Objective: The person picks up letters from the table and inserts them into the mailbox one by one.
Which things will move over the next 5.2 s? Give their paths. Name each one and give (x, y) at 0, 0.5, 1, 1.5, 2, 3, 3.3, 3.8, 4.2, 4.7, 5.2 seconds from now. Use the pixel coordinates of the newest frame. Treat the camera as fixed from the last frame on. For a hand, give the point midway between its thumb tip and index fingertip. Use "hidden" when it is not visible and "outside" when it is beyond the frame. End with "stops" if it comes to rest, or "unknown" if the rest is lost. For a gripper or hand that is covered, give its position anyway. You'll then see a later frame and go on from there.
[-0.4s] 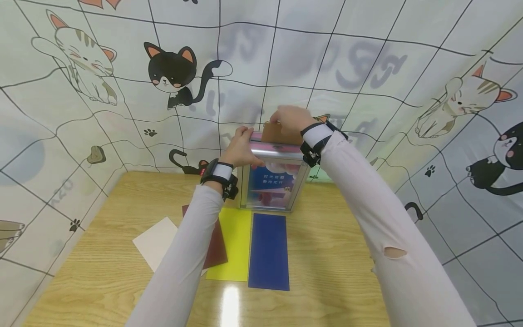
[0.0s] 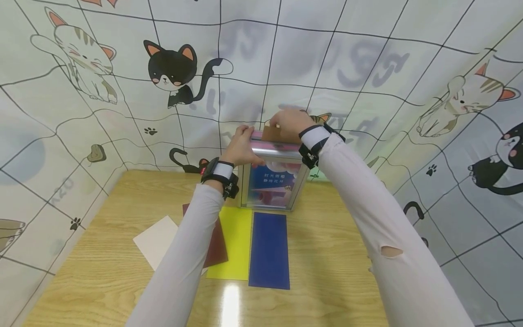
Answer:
left hand: (263, 144) (263, 143) (263, 144) (263, 144) (263, 144) (240, 131) (216, 147) (204, 177) (206, 199) (208, 214) (208, 218)
right hand: (279, 132) (278, 134) (275, 126) (286, 140) (291, 146) stops

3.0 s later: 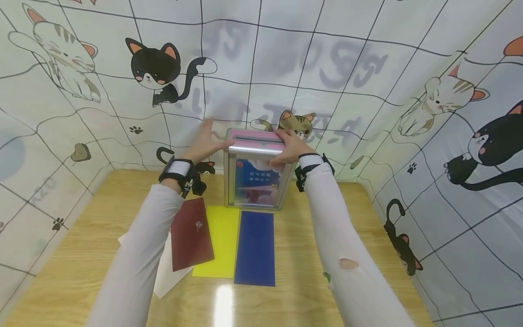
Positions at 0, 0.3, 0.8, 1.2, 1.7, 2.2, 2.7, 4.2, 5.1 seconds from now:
dark red envelope: (191, 233) (191, 233) (191, 233) (191, 233) (190, 233) (191, 232) (191, 234) (191, 229) (202, 203)
left hand: (226, 130) (201, 146) (190, 176) (193, 198) (195, 213) (195, 217) (194, 218) (183, 203) (181, 190)

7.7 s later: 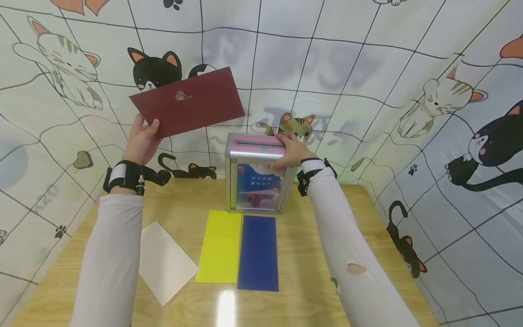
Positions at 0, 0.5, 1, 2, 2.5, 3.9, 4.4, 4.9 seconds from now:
dark red envelope: (190, 102) (201, 102) (220, 107) (232, 110) (240, 110) (256, 129) (259, 133) (261, 137)
left hand: (161, 113) (167, 102) (186, 98) (206, 93) (219, 88) (253, 112) (258, 121) (261, 129)

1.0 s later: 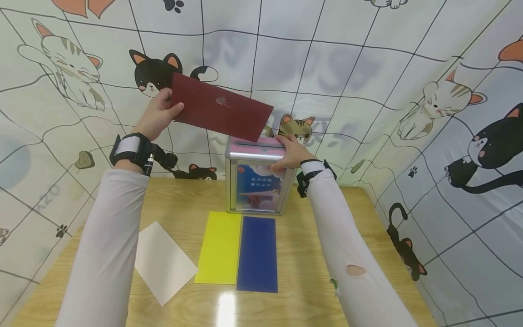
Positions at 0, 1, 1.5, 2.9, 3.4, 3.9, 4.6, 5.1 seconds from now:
dark red envelope: (221, 108) (232, 111) (240, 111) (256, 130) (259, 134) (261, 138) (265, 142) hidden
left hand: (187, 99) (206, 94) (219, 90) (253, 113) (258, 122) (261, 130) (264, 140) (265, 134)

